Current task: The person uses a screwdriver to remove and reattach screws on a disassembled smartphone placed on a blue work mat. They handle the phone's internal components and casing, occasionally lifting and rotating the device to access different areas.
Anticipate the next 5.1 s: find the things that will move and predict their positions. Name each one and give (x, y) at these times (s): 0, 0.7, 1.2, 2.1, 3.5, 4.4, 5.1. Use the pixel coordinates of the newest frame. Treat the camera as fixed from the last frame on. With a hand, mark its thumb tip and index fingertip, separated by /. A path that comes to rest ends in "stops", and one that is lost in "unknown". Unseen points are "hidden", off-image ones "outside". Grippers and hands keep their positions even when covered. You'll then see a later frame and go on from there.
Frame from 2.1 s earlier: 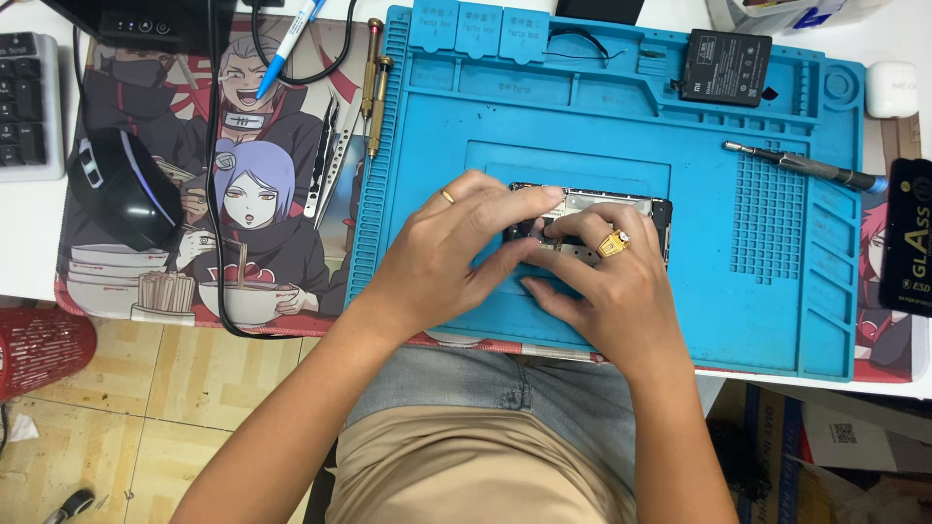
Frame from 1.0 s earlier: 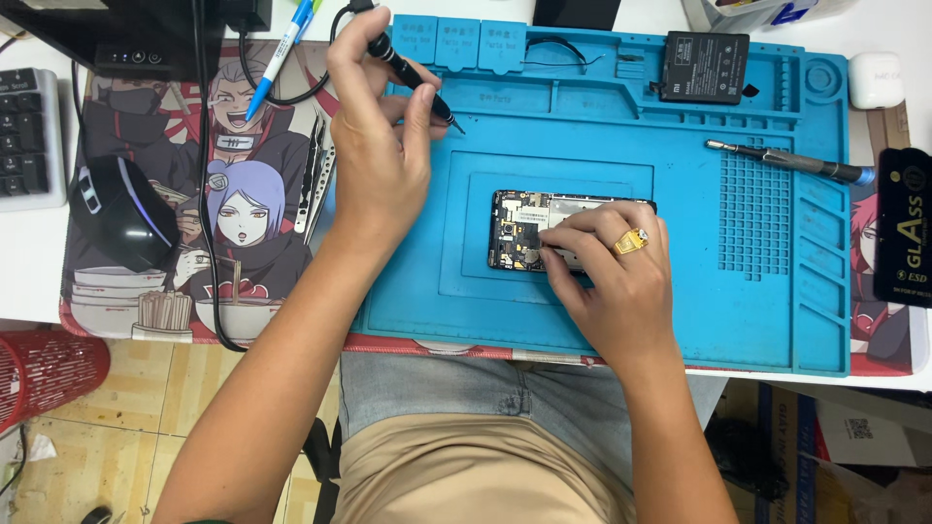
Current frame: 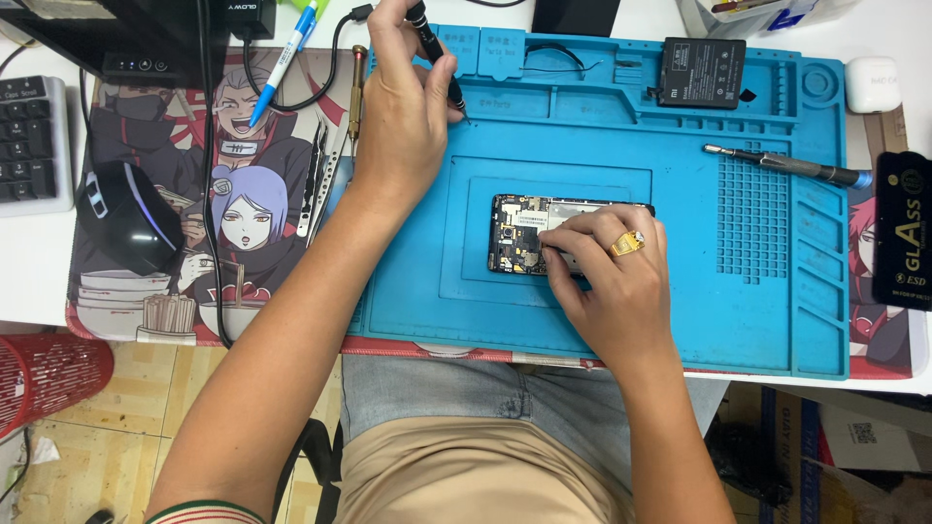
black precision screwdriver: (440, 61) (434, 64) (489, 196) (492, 200) (498, 244) hidden hidden
left hand: (444, 64)/(418, 8) (441, 66)/(406, 12) (493, 203)/(448, 153) (503, 211)/(455, 161) (508, 265)/(485, 238) (524, 267)/(521, 249) (509, 260)/(532, 245)
right hand: (551, 248)/(545, 245) (561, 238)/(556, 238) (542, 249)/(554, 247) (545, 246)/(558, 259) (518, 269)/(525, 255) (518, 271)/(516, 261) (516, 271)/(516, 263)

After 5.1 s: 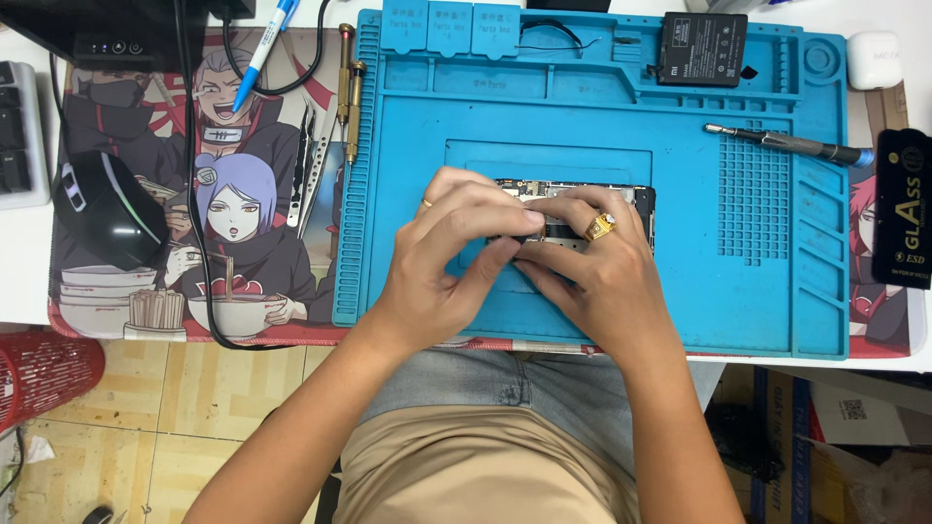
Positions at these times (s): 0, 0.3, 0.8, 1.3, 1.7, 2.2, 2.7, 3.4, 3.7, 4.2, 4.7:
black precision screwdriver: hidden hidden hidden hidden hidden hidden hidden (414, 149) (392, 107) (392, 97) (418, 120)
left hand: (512, 248)/(535, 232) (516, 247)/(527, 230) (521, 246)/(520, 227) (536, 267)/(525, 232) (517, 250)/(536, 230) (529, 255)/(531, 234) (534, 276)/(533, 237) (426, 171)/(371, 105) (394, 125)/(354, 67) (393, 110)/(351, 50) (427, 133)/(364, 75)
right hand: (516, 259)/(516, 251) (516, 260)/(514, 252) (517, 259)/(516, 254) (520, 259)/(521, 256) (519, 259)/(516, 253) (517, 259)/(520, 255) (520, 261)/(521, 256) (532, 262)/(534, 202) (528, 260)/(549, 190) (517, 256)/(558, 197) (533, 239)/(574, 190)

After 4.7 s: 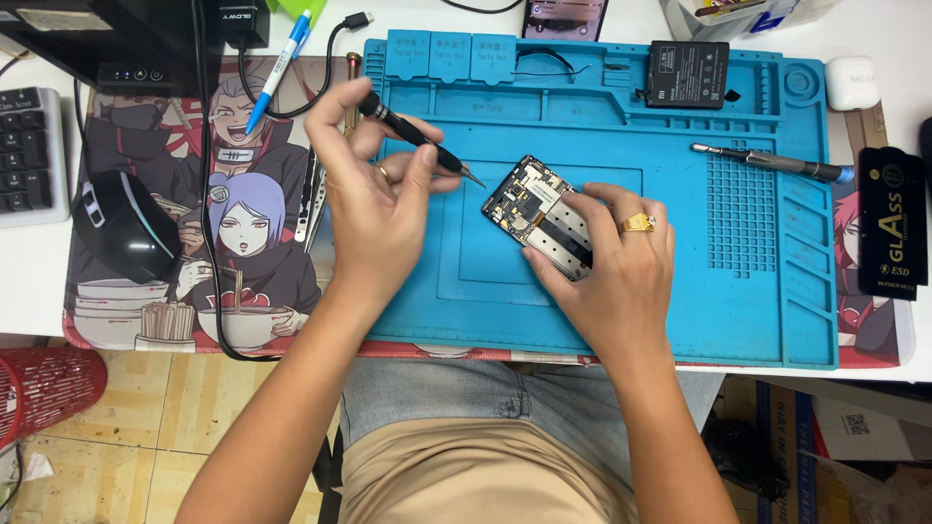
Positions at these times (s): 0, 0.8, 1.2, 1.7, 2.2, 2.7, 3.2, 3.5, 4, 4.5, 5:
black precision screwdriver: (421, 141) (485, 204) (491, 208) (487, 213) (377, 156) (408, 128) (406, 91) (432, 115) (417, 107) (443, 109) (450, 113)
left hand: (429, 153)/(371, 101) (495, 232)/(454, 178) (501, 236)/(464, 184) (496, 228)/(454, 181) (382, 161)/(307, 124) (404, 124)/(374, 59) (413, 94)/(366, 42) (441, 121)/(406, 55) (423, 108)/(377, 43) (447, 116)/(395, 76) (457, 121)/(404, 80)
right hand: (530, 252)/(568, 206) (528, 253)/(537, 242) (531, 251)/(541, 256) (527, 257)/(545, 231) (566, 319)/(601, 216) (568, 299)/(589, 218) (584, 297)/(590, 223) (597, 293)/(592, 221) (577, 136)/(550, 118) (508, 186)/(511, 154) (524, 169)/(526, 172)

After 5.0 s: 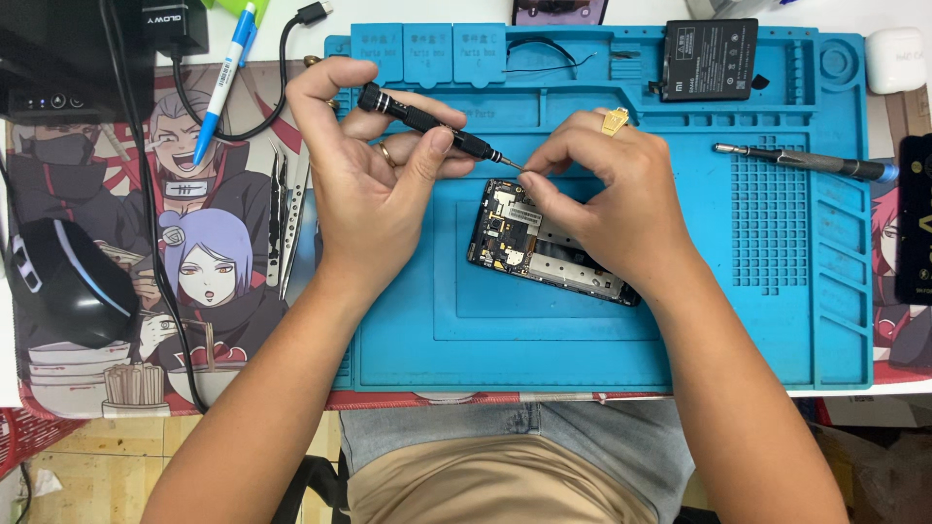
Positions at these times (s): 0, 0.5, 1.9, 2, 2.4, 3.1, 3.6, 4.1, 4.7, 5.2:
black precision screwdriver: (438, 130) (436, 129) (448, 147) (447, 148) (446, 147) (452, 150) (453, 160) (522, 224) (522, 228) (570, 234)
left hand: (447, 138)/(377, 95) (445, 138)/(377, 94) (458, 161)/(398, 117) (459, 162)/(393, 119) (458, 160)/(396, 119) (465, 162)/(406, 122) (464, 172)/(407, 112) (534, 252)/(523, 212) (535, 256)/(533, 213) (587, 262)/(595, 217)
right hand: (528, 179)/(531, 184) (525, 178)/(529, 182) (523, 182)/(540, 186) (525, 181)/(544, 187) (524, 184)/(542, 187) (521, 188)/(544, 189) (530, 212)/(526, 152) (538, 219)/(525, 204) (538, 219)/(527, 203) (551, 211)/(542, 215)

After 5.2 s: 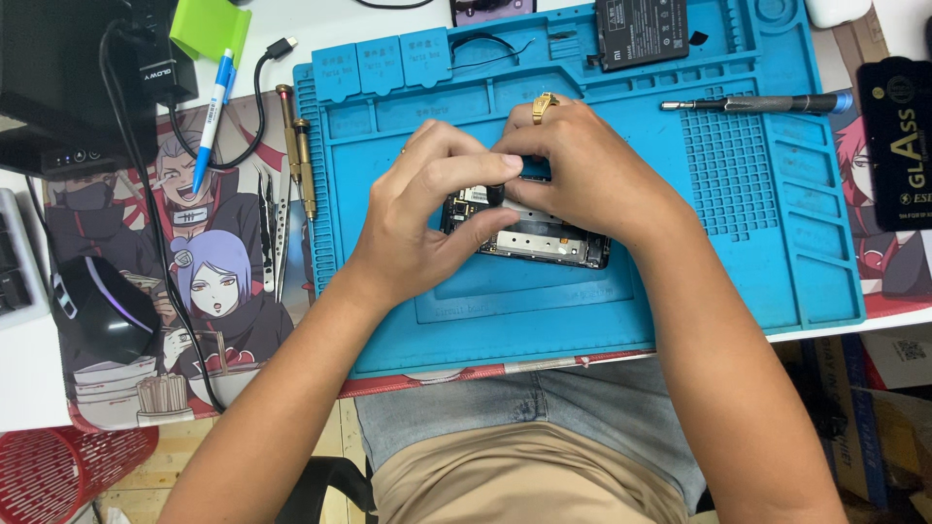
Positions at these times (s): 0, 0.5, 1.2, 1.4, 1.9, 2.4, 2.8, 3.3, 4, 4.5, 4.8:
left hand: (520, 217)/(509, 172) (482, 213)/(493, 174) (515, 222)/(497, 193) (487, 218)/(509, 193) (499, 217)/(507, 191) (507, 234)/(505, 187) (504, 221)/(502, 186) (497, 227)/(502, 186) (504, 222)/(498, 189) (489, 219)/(500, 186) (504, 219)/(509, 190)

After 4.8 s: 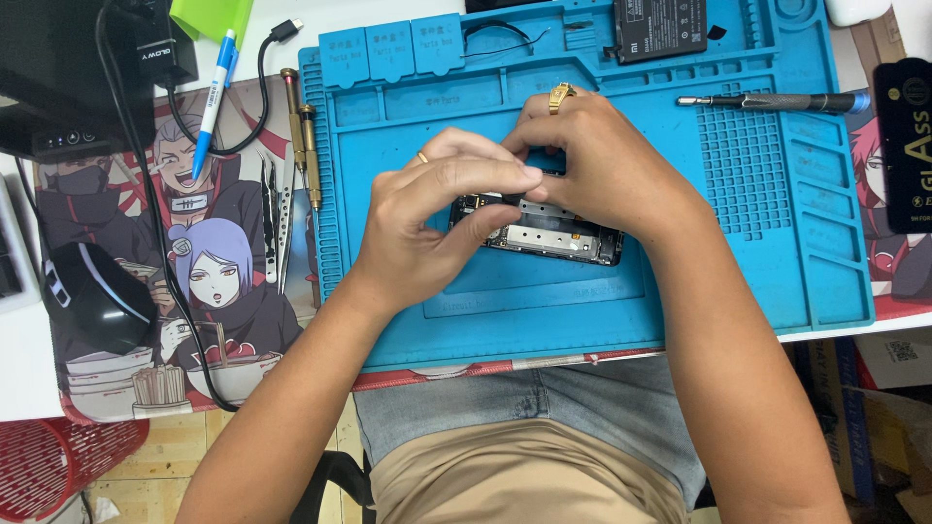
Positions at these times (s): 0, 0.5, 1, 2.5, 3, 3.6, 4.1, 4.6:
right hand: (523, 196)/(506, 180) (508, 181)/(512, 186) (505, 186)/(505, 179) (508, 189)/(506, 182) (518, 181)/(514, 180) (521, 189)/(498, 179) (522, 189)/(513, 184) (513, 183)/(502, 182)

